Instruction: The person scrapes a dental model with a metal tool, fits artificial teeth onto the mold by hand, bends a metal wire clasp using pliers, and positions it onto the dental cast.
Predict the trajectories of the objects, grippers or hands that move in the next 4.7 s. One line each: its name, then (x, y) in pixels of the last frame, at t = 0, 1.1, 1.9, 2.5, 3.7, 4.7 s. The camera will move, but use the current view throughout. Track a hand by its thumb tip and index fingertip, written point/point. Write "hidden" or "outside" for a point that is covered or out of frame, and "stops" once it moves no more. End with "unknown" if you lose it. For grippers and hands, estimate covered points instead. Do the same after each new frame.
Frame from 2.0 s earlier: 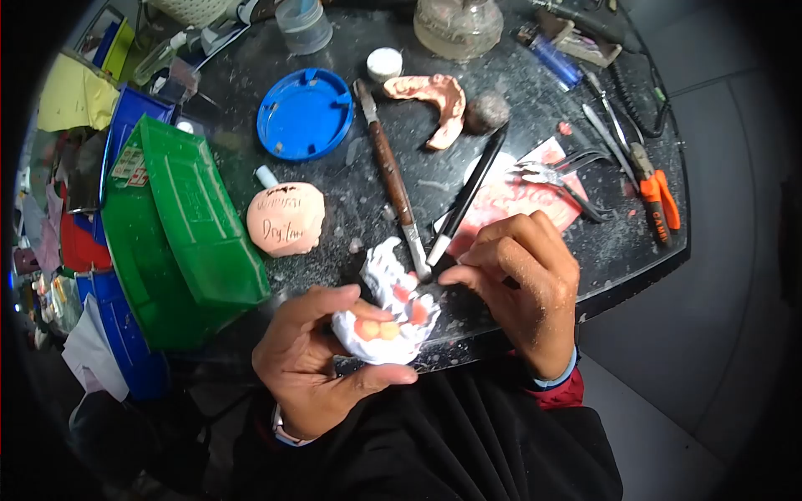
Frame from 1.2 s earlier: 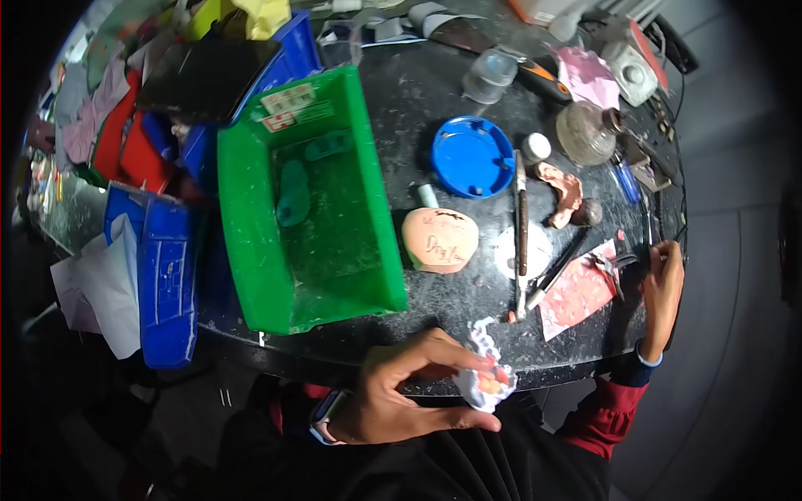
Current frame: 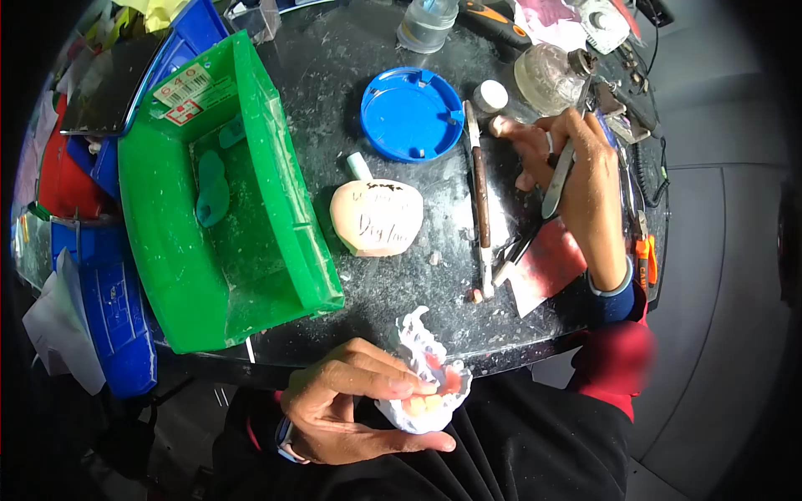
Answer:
white dental cast with wax and teeth: (429, 388) (470, 362) (469, 371) (463, 361) (448, 376) (452, 381)
pink horseshoe-shaped dental cast: (529, 145) (556, 236) (559, 241) (569, 236) (569, 213) (535, 167)
flat metal scalpel: (565, 160) (627, 230) (628, 238) (635, 237) (638, 224) (583, 192)
left hand: (445, 440)/(407, 385) (483, 426)/(437, 359) (479, 431)/(441, 364) (482, 435)/(413, 363) (472, 458)/(372, 377) (474, 459)/(383, 378)
right hand: (528, 151)/(559, 152) (548, 317)/(597, 216) (533, 314)/(604, 228) (543, 299)/(600, 230) (518, 273)/(597, 208) (546, 193)/(576, 178)

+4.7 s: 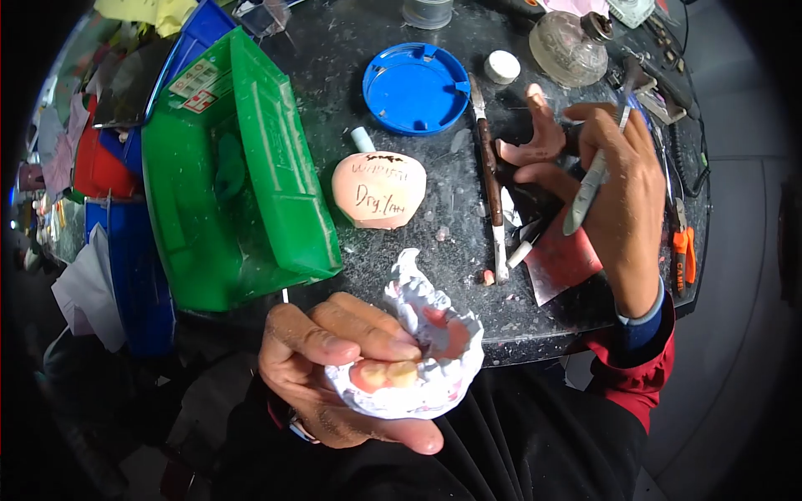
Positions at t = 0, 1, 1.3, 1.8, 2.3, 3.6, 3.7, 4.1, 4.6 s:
white dental cast with wax and teeth: (416, 359) (432, 383) (428, 380) (431, 368) (436, 364) (438, 356) (436, 354) (411, 308) (392, 273)
flat metal scalpel: (600, 163) (574, 395) (529, 395) (540, 391) (552, 383) (555, 379) (555, 383) (705, 304) (630, 189)
left hand: (434, 453)/(335, 341) (429, 482)/(363, 342) (430, 478)/(358, 338) (428, 469)/(372, 327) (450, 450)/(389, 327) (462, 430)/(400, 324) (463, 424)/(402, 327) (426, 359)/(388, 298) (401, 351)/(352, 306)
right hand: (562, 166)/(593, 148) (525, 429)/(562, 398) (508, 413)/(568, 388) (497, 396)/(562, 383) (514, 390)/(570, 375) (517, 388)/(561, 374) (518, 385)/(559, 376) (691, 294)/(630, 214) (579, 170)/(619, 180)

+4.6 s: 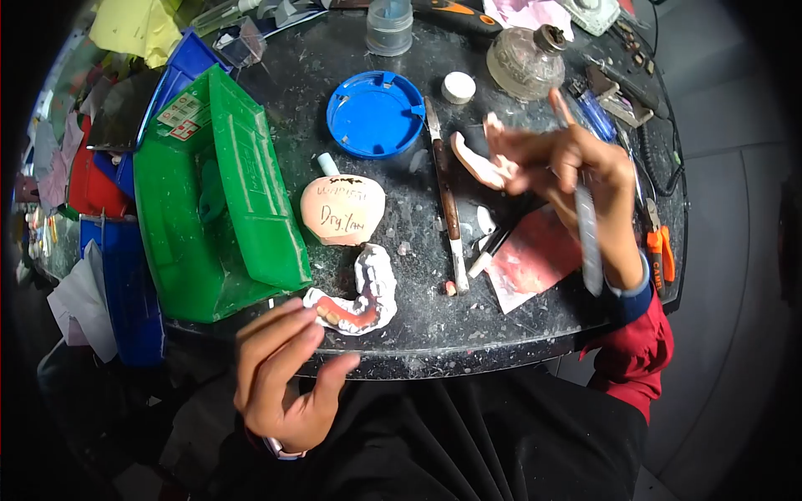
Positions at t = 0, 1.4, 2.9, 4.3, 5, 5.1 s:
pink horseshoe-shaped dental cast: (491, 160) (484, 299) (472, 303) (466, 304) (471, 293) (473, 294)
flat metal scalpel: (581, 194) (608, 301) (580, 325) (576, 322) (633, 274) (645, 246)
left hand: (367, 357)/(317, 314) (502, 330)/(447, 258) (496, 299)/(440, 264) (486, 319)/(424, 267) (512, 331)/(434, 259) (514, 332)/(436, 259)
right hand: (530, 180)/(570, 187) (563, 310)/(593, 268) (530, 307)/(583, 294) (533, 311)/(576, 291) (621, 237)/(610, 242) (631, 173)/(615, 204)

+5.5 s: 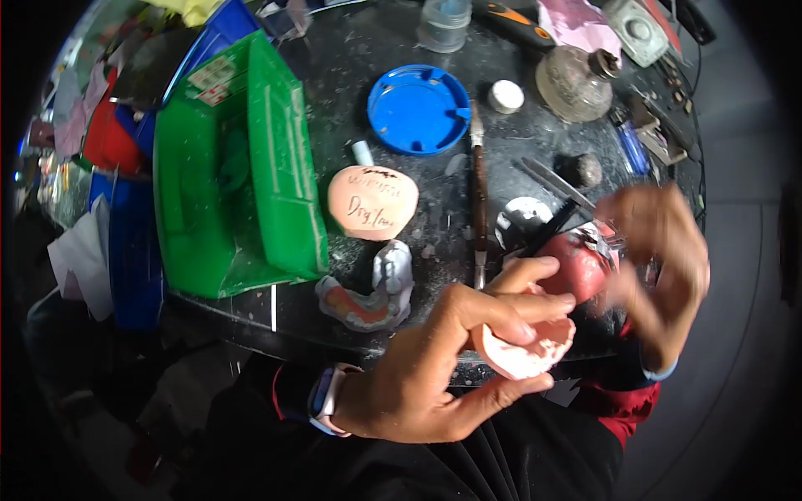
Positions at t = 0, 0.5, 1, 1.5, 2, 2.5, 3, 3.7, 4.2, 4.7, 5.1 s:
white dental cast with wax and teeth: (376, 301) (376, 301) (386, 297) (380, 343) (361, 385) (335, 416) (386, 399) (434, 378) (424, 378) stops
pink horseshoe-shaped dental cast: (529, 351) (572, 162) (537, 138) stops
flat metal scalpel: (566, 189) (537, 191) stops
left hand: (541, 388)/(515, 327) (408, 386)/(382, 350) (366, 332)/(354, 294) (404, 388)/(361, 340) (364, 426)/(341, 381) (271, 388)/(325, 410) (347, 414)/(456, 353) (429, 400)/(476, 353) (418, 400)/(463, 341) (418, 402)/(465, 350) (417, 404)/(467, 352)
right hand: (583, 266)/(598, 221) (595, 195)/(601, 166) (501, 286)/(493, 266) (498, 287)/(491, 277) (506, 279)/(506, 268) (503, 282)/(496, 266) (496, 310)/(484, 307) (469, 407)/(460, 394) (459, 416)/(471, 458) (433, 395)/(459, 467) (437, 405)/(470, 465)

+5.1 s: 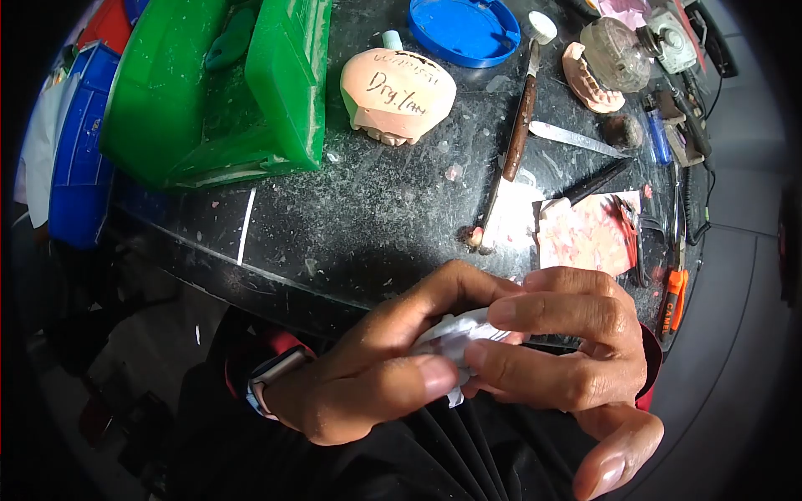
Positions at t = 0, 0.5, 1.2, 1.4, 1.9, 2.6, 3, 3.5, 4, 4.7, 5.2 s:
white dental cast with wax and teeth: (459, 339) (454, 345) (450, 340) (447, 340) (456, 324) (468, 326) (463, 347) (469, 333) (462, 348) (448, 367) (454, 366)
left hand: (443, 381)/(502, 309) (433, 399)/(496, 316) (441, 403)/(501, 307) (456, 399)/(498, 307) (451, 367)/(489, 292) (472, 374)/(497, 292) (465, 393)/(501, 307) (463, 366)/(488, 300) (454, 372)/(483, 321) (427, 397)/(481, 328) (441, 419)/(488, 334)
right hand: (464, 385)/(612, 474) (471, 385)/(676, 422) (479, 371)/(640, 397) (481, 387)/(640, 427) (486, 354)/(621, 364) (509, 351)/(698, 328) (492, 364)/(767, 232) unknown

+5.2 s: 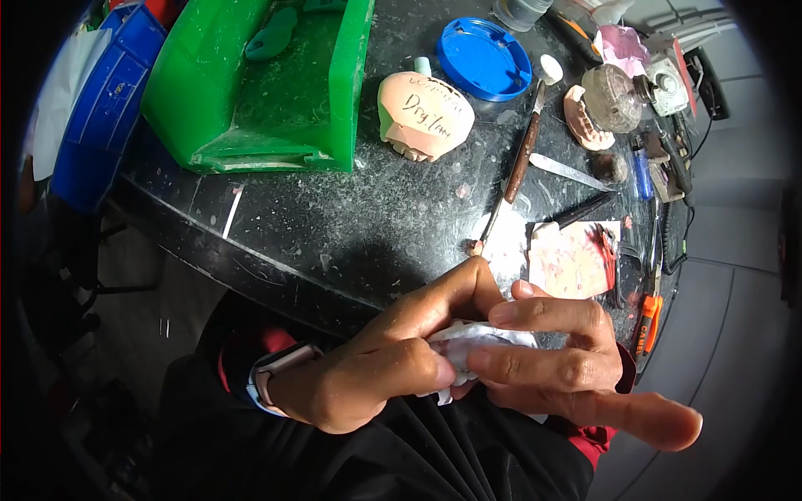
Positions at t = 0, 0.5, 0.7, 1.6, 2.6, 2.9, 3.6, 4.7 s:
white dental cast with wax and teeth: (474, 343) (470, 339) (474, 335) (478, 322) (508, 298) (498, 293) (499, 289) (488, 282)
left hand: (469, 384)/(494, 324) (464, 373)/(492, 322) (477, 359)/(496, 315) (469, 348)/(492, 295) (495, 336)/(491, 235) (490, 326)/(497, 238) (480, 332)/(523, 299) (481, 324)/(497, 297)
right hand: (452, 343)/(681, 373) (451, 350)/(691, 354) (456, 350)/(701, 335) (474, 378)/(728, 292) (515, 344)/(592, 267) (506, 336)/(555, 300) (504, 346)/(544, 314) (508, 324)/(534, 294)

